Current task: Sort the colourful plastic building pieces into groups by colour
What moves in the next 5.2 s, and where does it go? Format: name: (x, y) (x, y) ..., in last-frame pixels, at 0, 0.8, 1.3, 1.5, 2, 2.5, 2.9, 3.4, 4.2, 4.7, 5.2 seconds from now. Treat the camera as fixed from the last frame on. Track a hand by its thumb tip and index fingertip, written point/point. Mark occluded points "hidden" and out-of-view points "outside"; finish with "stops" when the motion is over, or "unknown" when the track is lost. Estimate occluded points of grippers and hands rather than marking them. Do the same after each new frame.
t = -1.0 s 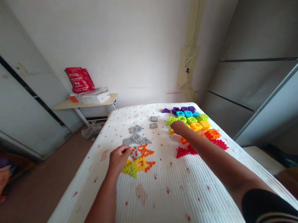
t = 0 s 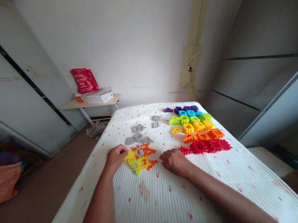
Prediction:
solid yellow square piece: (130, 156) (149, 155) (155, 158) (156, 159) (157, 155) (169, 140) (210, 120) (208, 122) stops
left hand: (128, 152)/(127, 153) (143, 153)/(143, 153) (149, 155)/(150, 156) (150, 155)/(150, 156) (149, 155)/(150, 155) (146, 153)/(145, 154) (143, 150)/(142, 150) (143, 150)/(142, 151) (141, 150)/(141, 151) (140, 169)/(142, 158) (141, 165)/(142, 154)
right hand: (164, 161)/(165, 163) (158, 161)/(156, 153) (158, 169)/(155, 158) (159, 168)/(156, 154) (160, 163)/(156, 149) (172, 148)/(169, 136) (213, 124)/(210, 118) (212, 125)/(209, 121) (212, 123)/(209, 120) (173, 172)/(171, 173) (168, 178)/(173, 180)

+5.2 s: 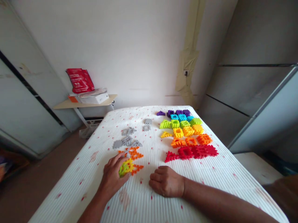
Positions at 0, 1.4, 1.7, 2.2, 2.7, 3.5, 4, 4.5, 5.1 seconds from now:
yellow square lattice piece: (128, 166) (128, 150) (136, 153) (141, 156) (158, 143) (188, 128) stops
left hand: (126, 170)/(128, 159) (127, 148)/(124, 150) (134, 150)/(131, 154) (138, 152)/(136, 156) (137, 151)/(136, 150) (132, 151)/(130, 150) (131, 150)/(129, 150) (122, 150)/(121, 149) (119, 167)/(120, 160)
right hand: (150, 185)/(156, 187) (155, 171)/(152, 172) (145, 162)/(142, 151) (141, 164)/(140, 151) (161, 150)/(157, 137) (193, 133)/(186, 126) (193, 132)/(186, 126) (157, 169)/(159, 172) (149, 185)/(153, 187)

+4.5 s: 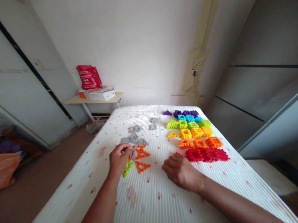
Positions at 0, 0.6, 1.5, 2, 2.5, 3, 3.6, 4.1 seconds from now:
lime green triangle piece: (128, 167) (128, 167) (129, 165) (139, 148) (139, 149) (162, 125) (171, 122) (171, 122)
left hand: (130, 147)/(130, 146) (127, 164)/(127, 157) (126, 162)/(122, 162) (135, 151)/(132, 151) (140, 150)/(134, 141) (136, 147)/(131, 140) (136, 147)/(133, 141) (137, 148)/(133, 142)
right hand: (166, 169)/(168, 173) (157, 185)/(161, 187) (157, 183)/(161, 186) (158, 181)/(160, 185) (145, 152)/(144, 150) (164, 130)/(161, 123) (174, 123)/(173, 118) (174, 124)/(173, 118)

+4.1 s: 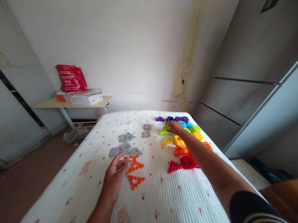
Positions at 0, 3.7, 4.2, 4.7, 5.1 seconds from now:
left hand: (130, 160)/(126, 153) (109, 167)/(113, 159) (125, 167)/(129, 163) (130, 167)/(132, 161) (129, 170)/(130, 165)

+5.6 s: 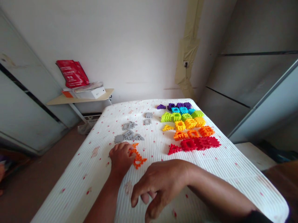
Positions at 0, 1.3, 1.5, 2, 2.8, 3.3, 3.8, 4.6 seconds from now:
orange triangle piece: (134, 147) (140, 146) (140, 146) (139, 141) (146, 140) (180, 133) (179, 134) (178, 137)
left hand: (131, 152)/(132, 149) (135, 152)/(139, 154) (136, 152)/(141, 151) (134, 150)/(136, 150) (139, 151)/(139, 149) (135, 149)/(136, 148) (135, 149)/(136, 148) (133, 158)/(137, 151)
right hand: outside/(135, 208) (145, 144)/(145, 147) (144, 145)/(146, 144) (144, 142)/(146, 140) (151, 141)/(149, 139) (184, 133)/(180, 131) (183, 133)/(181, 131) (176, 130)/(175, 133)

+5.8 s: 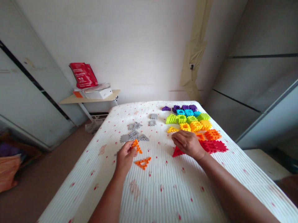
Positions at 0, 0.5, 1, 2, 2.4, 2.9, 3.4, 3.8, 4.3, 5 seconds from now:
orange triangle piece: (136, 146) (140, 146) (147, 152) (168, 141) (187, 133) (187, 135) stops
orange triangle piece: (143, 163) (143, 163) (143, 163) (143, 163) (143, 163) (143, 163) (143, 163) (143, 163) (146, 160) (146, 154)
left hand: (136, 147)/(136, 144) (138, 149)/(139, 147) (142, 153)/(143, 153) (144, 151)/(146, 147) (143, 150)/(145, 148) (142, 150)/(145, 149) (143, 151)/(145, 149) (141, 155)/(143, 155) (145, 163)/(149, 157) (144, 149)/(146, 144)
right hand: (174, 139)/(172, 140) (168, 145)/(166, 146) (162, 150)/(159, 149) (175, 140)/(174, 142) (191, 130)/(191, 131) (193, 133)/(191, 134) (193, 135)/(192, 136) (193, 129)/(193, 131) (191, 128)/(191, 130) (160, 156)/(157, 157)

